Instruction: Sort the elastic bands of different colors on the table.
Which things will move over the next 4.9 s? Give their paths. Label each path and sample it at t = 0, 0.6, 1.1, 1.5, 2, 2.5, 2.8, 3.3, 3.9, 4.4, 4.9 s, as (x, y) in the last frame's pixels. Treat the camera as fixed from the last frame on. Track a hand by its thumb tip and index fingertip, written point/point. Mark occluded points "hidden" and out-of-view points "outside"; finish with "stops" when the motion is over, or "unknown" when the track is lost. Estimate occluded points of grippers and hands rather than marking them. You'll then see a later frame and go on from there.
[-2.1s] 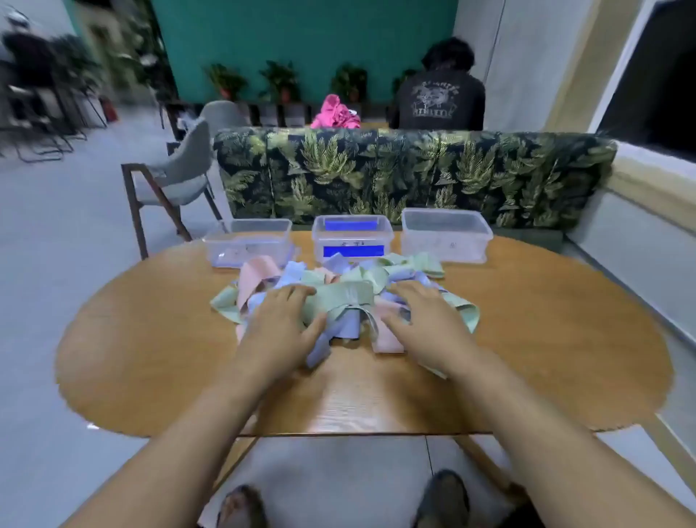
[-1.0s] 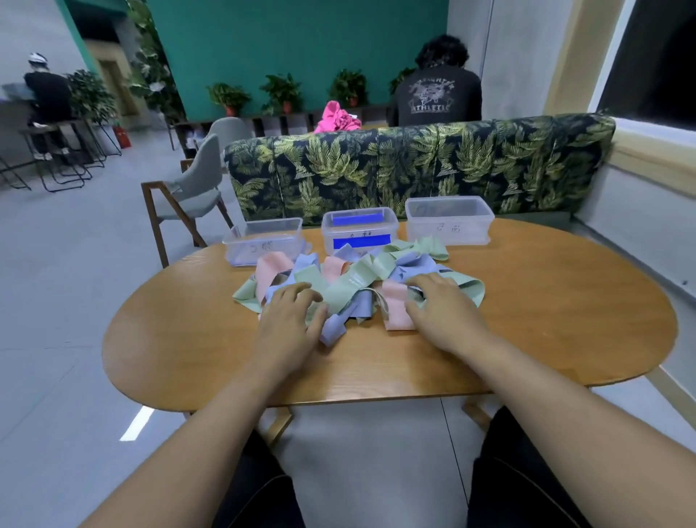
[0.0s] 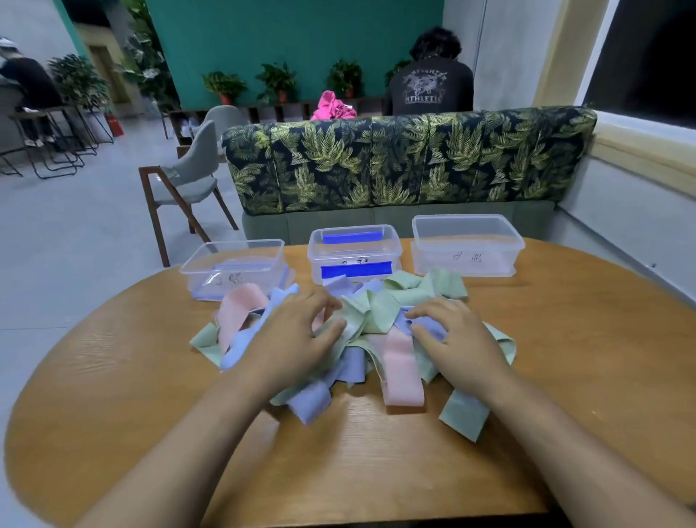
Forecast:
bunch of green elastic bands: (375, 306) (387, 313) (406, 314) (395, 318) (391, 301) (383, 273) (383, 233) (363, 237) (113, 309) (32, 294) (73, 333)
left hand: (340, 318)/(340, 312) (372, 316)/(362, 307) (395, 373)/(390, 311) (379, 347)/(371, 334) (363, 293)/(355, 288) (351, 227)/(343, 228) (370, 125)/(368, 125) (341, 136)/(379, 113) (98, 216)/(114, 217) (44, 286)/(54, 275) (60, 319)/(74, 314)
right hand: (417, 325)/(408, 321) (429, 345)/(420, 330) (431, 344)/(425, 337) (433, 343)/(425, 338) (440, 294)/(426, 267) (408, 236)/(396, 237) (382, 138)/(359, 133) (347, 156)/(355, 131) (154, 223)/(148, 211) (87, 249)/(86, 240) (130, 331)/(126, 310)

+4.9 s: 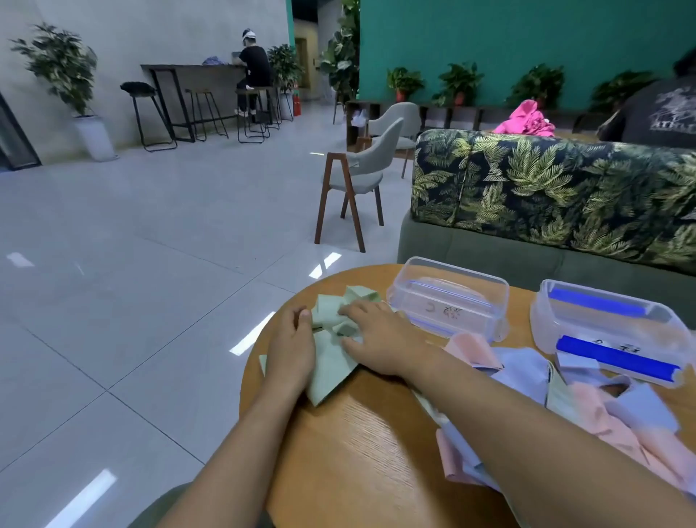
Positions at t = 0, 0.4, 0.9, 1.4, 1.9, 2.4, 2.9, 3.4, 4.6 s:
bunch of green elastic bands: (332, 343) (330, 342) (355, 327) (369, 325) (370, 325) (347, 332) stops
green elastic band: (517, 480) (517, 480) (517, 480) (517, 480) (517, 480) (517, 480) (472, 398) (478, 412) (486, 415)
large bunch of blue elastic bands: (520, 378) (520, 378) (520, 378) (520, 378) (520, 378) (520, 378) (520, 378) (532, 433) (541, 440)
left hand: (303, 309)/(311, 306) (328, 379)/(283, 342) (335, 298)/(334, 295) (364, 306)/(360, 284) (361, 321)/(360, 301) (436, 377)/(429, 366) (487, 344)/(474, 361) (525, 284)/(502, 315) (510, 362)/(499, 376)
right hand: (345, 336)/(340, 311) (360, 313)/(358, 289) (406, 298)/(398, 294) (429, 304)/(421, 294) (460, 327)/(439, 321) (564, 421)/(537, 409) (579, 483)/(588, 501) (633, 456)/(606, 442) (564, 367)/(562, 368)

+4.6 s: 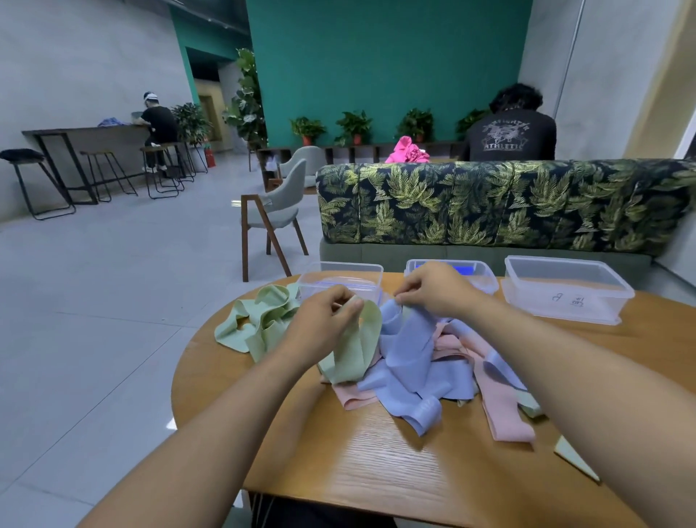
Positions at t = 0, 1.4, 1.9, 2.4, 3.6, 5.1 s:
green elastic band: (355, 343) (250, 233) (272, 310) (271, 305) hidden hidden
pair of green elastic bands: (574, 455) (574, 455) (574, 455) (574, 455) (574, 455) (395, 262)
large bunch of blue elastic bands: (411, 365) (391, 373) stops
left hand: (358, 300)/(354, 312) (207, 187)/(214, 190) (260, 314)/(264, 313) (243, 294)/(250, 283) (545, 410)/(528, 405) (383, 190)/(376, 190)
right hand: (402, 302)/(400, 303) (269, 182)/(264, 180) (298, 317)/(289, 318) (317, 305)/(309, 310) (624, 396)/(601, 369) (390, 259)/(384, 249)

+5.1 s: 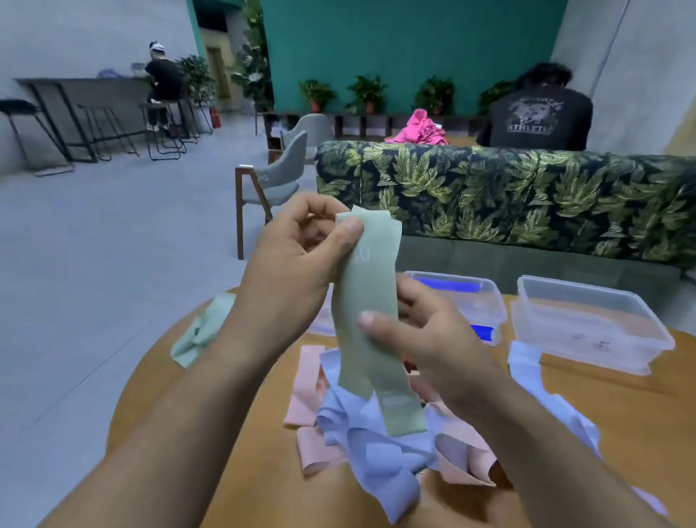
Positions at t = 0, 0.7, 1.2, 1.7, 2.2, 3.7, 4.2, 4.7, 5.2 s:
pair of green elastic bands: (372, 310) (186, 257) (210, 271) (212, 254) (224, 331) (246, 321) hidden hidden hidden
large bunch of blue elastic bands: (375, 441) (375, 441) (375, 441) (375, 441) (375, 441) (375, 441) (375, 441) (386, 426) (360, 365)
small bunch of blue elastic bands: (549, 397) (549, 397) (549, 397) (549, 397) (549, 397) (549, 397) (549, 397) (549, 397) (551, 440)
left hand: (356, 224)/(347, 223) (165, 188)/(174, 178) (144, 317)/(159, 301) (155, 301)/(165, 291) (200, 352)/(211, 327) (233, 299)/(225, 282) (307, 359)/(310, 347) (382, 426)/(380, 397) (372, 353)/(366, 321)
right hand: (359, 323)/(355, 301) (183, 300)/(184, 303) (235, 238)/(214, 226) (218, 210)/(205, 200) (252, 329)/(226, 326) (316, 319)/(305, 303) (390, 365)/(375, 350) (485, 437)/(464, 422) (569, 463)/(527, 401)

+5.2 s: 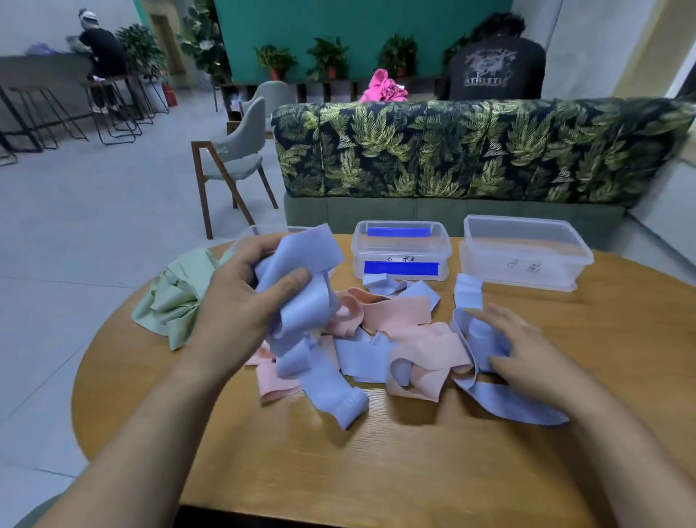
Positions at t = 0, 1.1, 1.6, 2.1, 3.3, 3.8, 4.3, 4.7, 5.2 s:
large bunch of blue elastic bands: (299, 288) (341, 354) (351, 359) (325, 339) (357, 245) (482, 245) outside (641, 306) (632, 303)
small bunch of blue elastic bands: (486, 348) (489, 360) (525, 383) (484, 347) (492, 304) (595, 283) outside (674, 306) (673, 307)
left hand: (304, 272)/(298, 245) (343, 359)/(355, 350) (375, 362)/(360, 359) (323, 307)/(329, 300) (364, 186)/(348, 209) (540, 143)/(505, 167) outside (655, 272)/(651, 278) (654, 336)/(640, 290)
right hand: (499, 363)/(464, 316) (469, 358)/(457, 315) (518, 351)/(503, 333) (458, 308)/(448, 295) (501, 228)/(491, 220) (648, 187)/(646, 167) outside (671, 269)/(665, 250) outside/(691, 262)

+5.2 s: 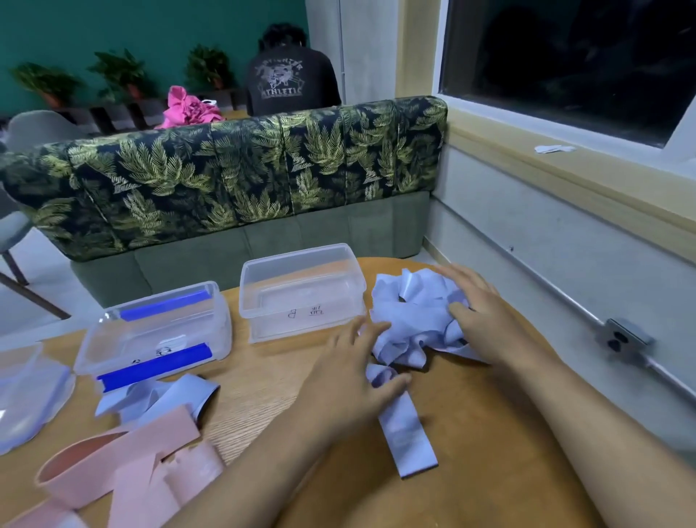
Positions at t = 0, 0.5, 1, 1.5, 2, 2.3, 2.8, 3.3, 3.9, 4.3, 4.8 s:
large bunch of blue elastic bands: (402, 327) (412, 330) (423, 320) (396, 339) stops
small bunch of blue elastic bands: (440, 312) (441, 310) (449, 309) (443, 329) (443, 329) (443, 329) (443, 329) (443, 329) (443, 329) (443, 329) hidden
blue elastic band: outside outside outside outside outside outside outside outside (286, 411) (401, 274) (401, 302)
blue elastic band: (160, 398) (160, 398) (160, 398) (160, 398) (160, 398) (134, 407) (141, 405) outside (282, 408) (420, 229) (409, 295)
left hand: (409, 377)/(394, 323) (408, 337)/(397, 340) (424, 332)/(407, 308) (345, 388)/(340, 353) (97, 517)/(109, 491) outside/(32, 527) outside outside (217, 359)/(292, 353) (204, 364)/(245, 331) (214, 391)/(225, 363)
right hand: (453, 306)/(437, 270) (445, 313)/(443, 293) (469, 306)/(456, 288) (449, 320)/(442, 304) (208, 389)/(197, 377) (184, 406)/(150, 385) (173, 393)/(159, 374) outside (307, 364)/(281, 363) (457, 214)/(429, 203) (426, 298)/(435, 319)

